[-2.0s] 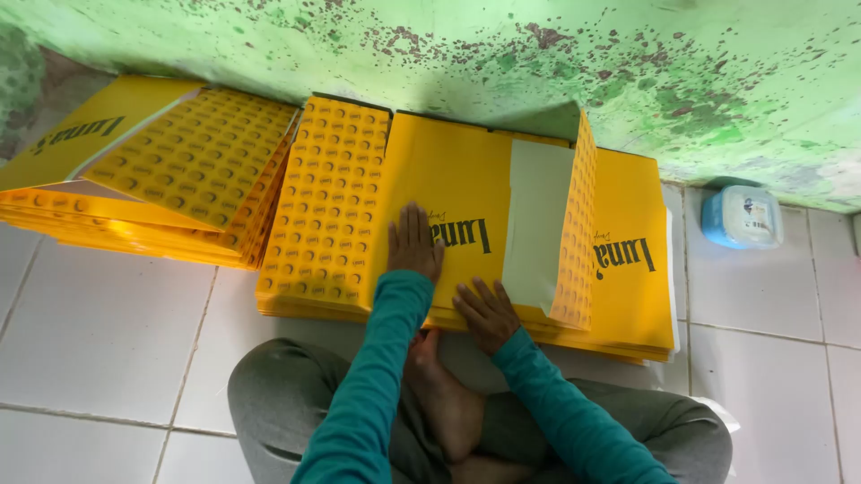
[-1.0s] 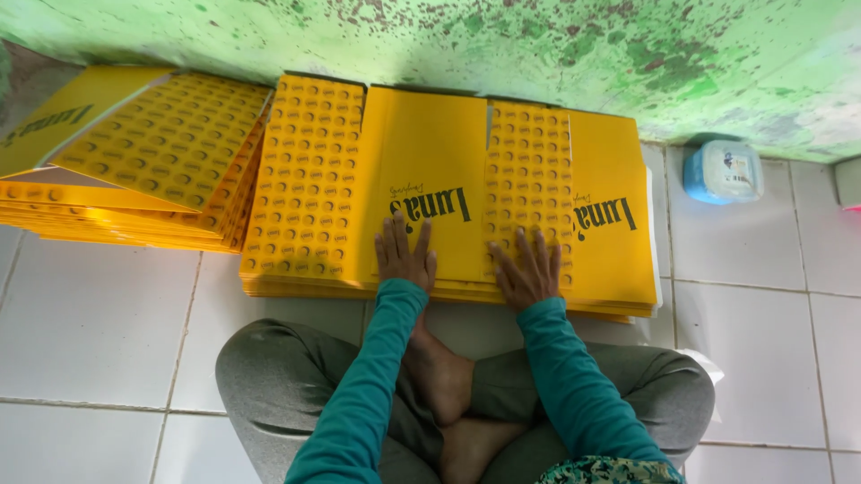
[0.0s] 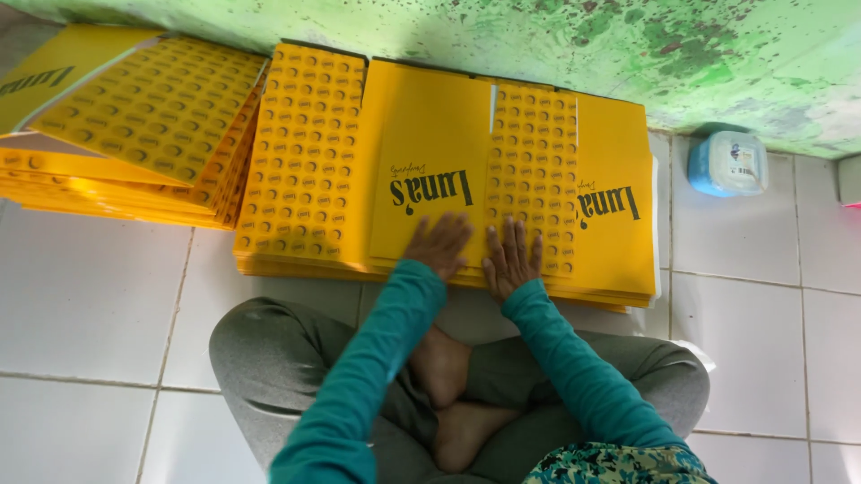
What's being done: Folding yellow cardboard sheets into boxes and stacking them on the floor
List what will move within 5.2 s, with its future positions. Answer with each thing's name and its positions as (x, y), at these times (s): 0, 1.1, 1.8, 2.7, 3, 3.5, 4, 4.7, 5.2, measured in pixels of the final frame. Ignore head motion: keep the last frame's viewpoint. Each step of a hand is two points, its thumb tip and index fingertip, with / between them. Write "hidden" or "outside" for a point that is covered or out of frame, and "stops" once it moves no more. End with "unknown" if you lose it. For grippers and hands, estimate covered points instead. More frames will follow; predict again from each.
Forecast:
folded yellow Luna's cardboard sheet: (475, 173) (478, 173) (477, 176) (486, 178) (484, 181) (474, 184) (471, 227) (90, 80) (61, 86)
left hand: (467, 262)/(472, 228) (435, 261)/(434, 219) (423, 259)/(416, 230) (471, 256)/(463, 219) (477, 259)/(469, 223) (396, 261)/(360, 237) (403, 288)/(392, 275) outside (108, 157)/(48, 133)
right hand: (486, 260)/(489, 227) (484, 261)/(489, 227) (484, 260)/(490, 227) (484, 261)/(490, 227) (500, 253)/(490, 231) (535, 271)/(575, 244) (540, 318)/(558, 294) (322, 214)/(320, 191) (181, 164)/(235, 132)

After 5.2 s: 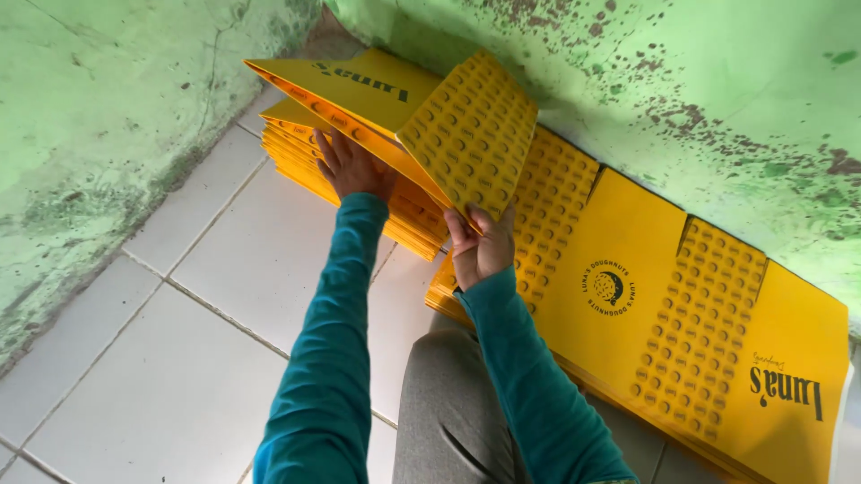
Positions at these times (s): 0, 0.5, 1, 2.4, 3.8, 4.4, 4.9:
folded yellow Luna's cardboard sheet: (417, 114) (424, 105) (448, 84) (386, 135) (392, 138) (403, 143) (436, 143)
left hand: (390, 167)/(360, 133) (417, 163)/(375, 121) (422, 168)/(409, 156) (375, 209)/(369, 186) (387, 207)/(371, 183) (408, 173)/(386, 145) (593, 333)/(594, 300)
right hand: (473, 208)/(510, 194) (481, 201)/(490, 190) (500, 197)/(518, 184) (417, 257)/(414, 222) (410, 263)/(414, 216) (488, 270)/(501, 231) (663, 402)/(677, 369)

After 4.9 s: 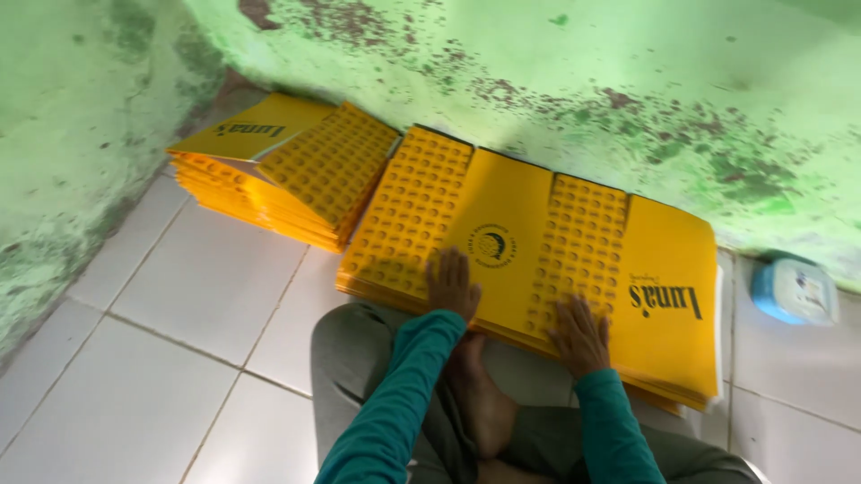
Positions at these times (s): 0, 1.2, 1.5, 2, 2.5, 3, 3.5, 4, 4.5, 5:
yellow cardboard sheet with white back: (535, 258) (529, 251) (532, 250) (537, 251) (783, 226) (677, 235) (559, 261) (563, 254) (565, 251) (565, 246)
left hand: (478, 285)/(466, 255) (490, 320)/(488, 301) (500, 322)/(497, 310) (530, 368)/(536, 353) (588, 402)/(580, 358) (497, 329)/(511, 315) (445, 310)/(454, 302) (449, 302)/(445, 296) (459, 290)/(450, 284) (456, 281)/(458, 255)
right hand: (548, 332)/(556, 301) (583, 349)/(594, 332) (536, 343)/(547, 322) (547, 295)/(547, 288) outside (676, 363)/(682, 352) (602, 365)/(616, 365) (504, 328)/(513, 315) (494, 305)/(499, 302) (502, 297)/(481, 280)

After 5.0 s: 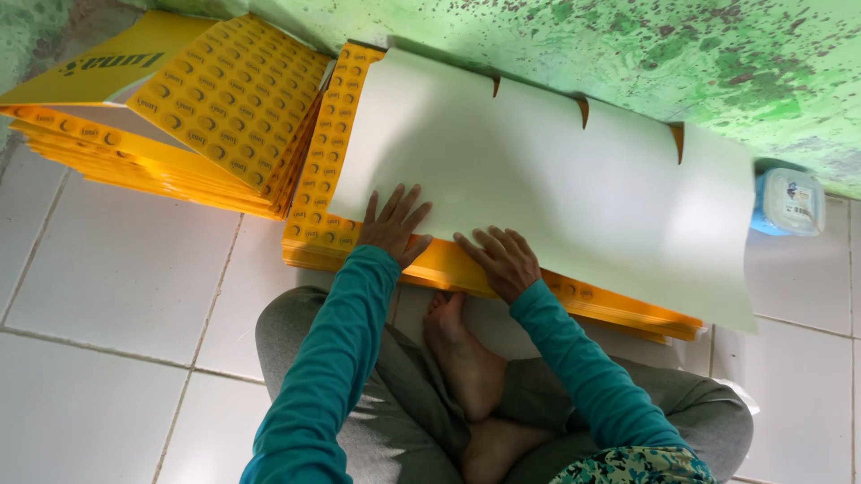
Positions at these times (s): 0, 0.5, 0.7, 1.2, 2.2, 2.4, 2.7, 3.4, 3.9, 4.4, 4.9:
yellow cardboard sheet with white back: (552, 181) (553, 185) (551, 183) (550, 181) (547, 176) (548, 174) (547, 175) (542, 180) (539, 178) (479, 174) (482, 173)
left hand: (431, 239)/(430, 206) (440, 246)/(424, 243) (439, 244)/(426, 241) (439, 234)/(422, 230) (416, 220)/(422, 190) (387, 211)/(387, 182) (388, 211)/(385, 181) (514, 259)/(506, 218) (511, 259)/(505, 217) (421, 242)/(423, 207) (441, 236)/(422, 198)
right hand: (485, 253)/(460, 237) (490, 265)/(470, 253) (487, 261)/(470, 248) (485, 253)/(465, 239) (445, 286)/(449, 239) (475, 289)/(484, 241) (528, 294)/(543, 247) (558, 287)/(576, 251) (635, 278)/(651, 251) (614, 272)/(628, 244) (603, 269)/(629, 245)

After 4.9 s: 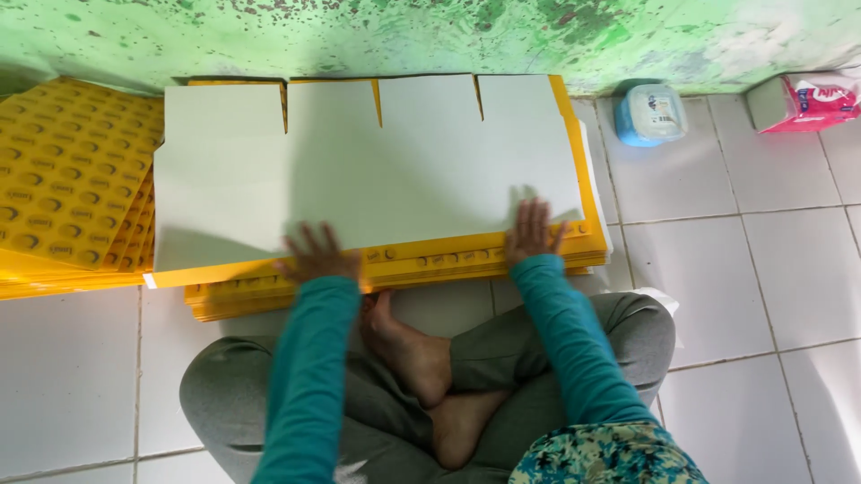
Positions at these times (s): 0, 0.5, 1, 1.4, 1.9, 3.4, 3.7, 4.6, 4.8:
yellow cardboard sheet with white back: (366, 175) (384, 169) (406, 169) (405, 171) (401, 166) (409, 175) (406, 178) (383, 171) (387, 169)
left hand: (349, 247)/(316, 217) (377, 252)/(360, 223) (258, 243)/(201, 240) (410, 248)/(374, 221) (270, 243)/(236, 221) (369, 240)/(335, 219) (513, 238)/(498, 202) (513, 228)/(514, 199) (464, 198)/(474, 180)
right hand: (508, 230)/(522, 200) (474, 240)/(474, 210) (528, 230)/(550, 198) (413, 249)/(407, 217) (556, 224)/(570, 199) (562, 225)/(631, 214) (561, 225)/(628, 210) (526, 216)/(539, 195) (470, 243)/(482, 205)

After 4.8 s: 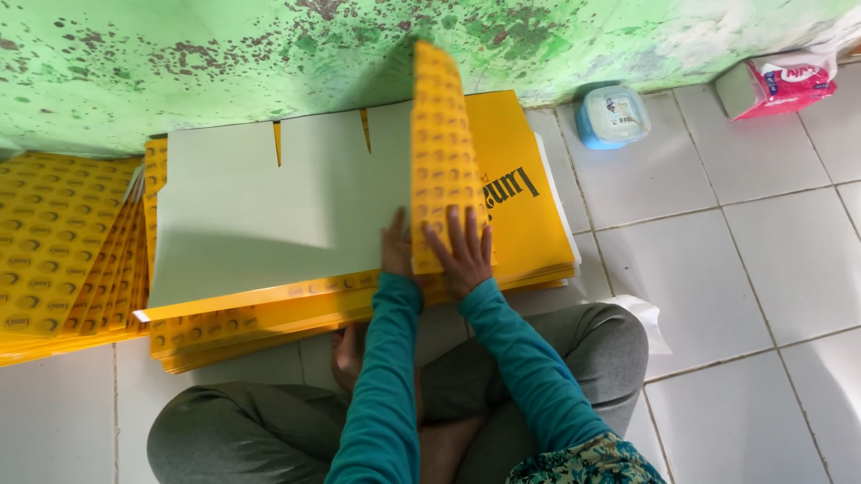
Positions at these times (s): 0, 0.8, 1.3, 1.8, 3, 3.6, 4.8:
yellow cardboard sheet with white back: (330, 202) (322, 203) (310, 207) (310, 201) (330, 210) (314, 213) (367, 205)
left hand: (414, 222)/(424, 201) (436, 234)/(422, 210) (438, 235)/(426, 207) (436, 233)/(423, 205) (249, 285)/(195, 281) (225, 293)/(170, 289) (344, 276)/(312, 243)
right hand: (422, 266)/(428, 228) (447, 265)/(441, 223) (453, 188)/(461, 161) (460, 243)/(465, 209) (392, 274)/(384, 239) (324, 315)/(295, 292) (332, 313)/(323, 288)

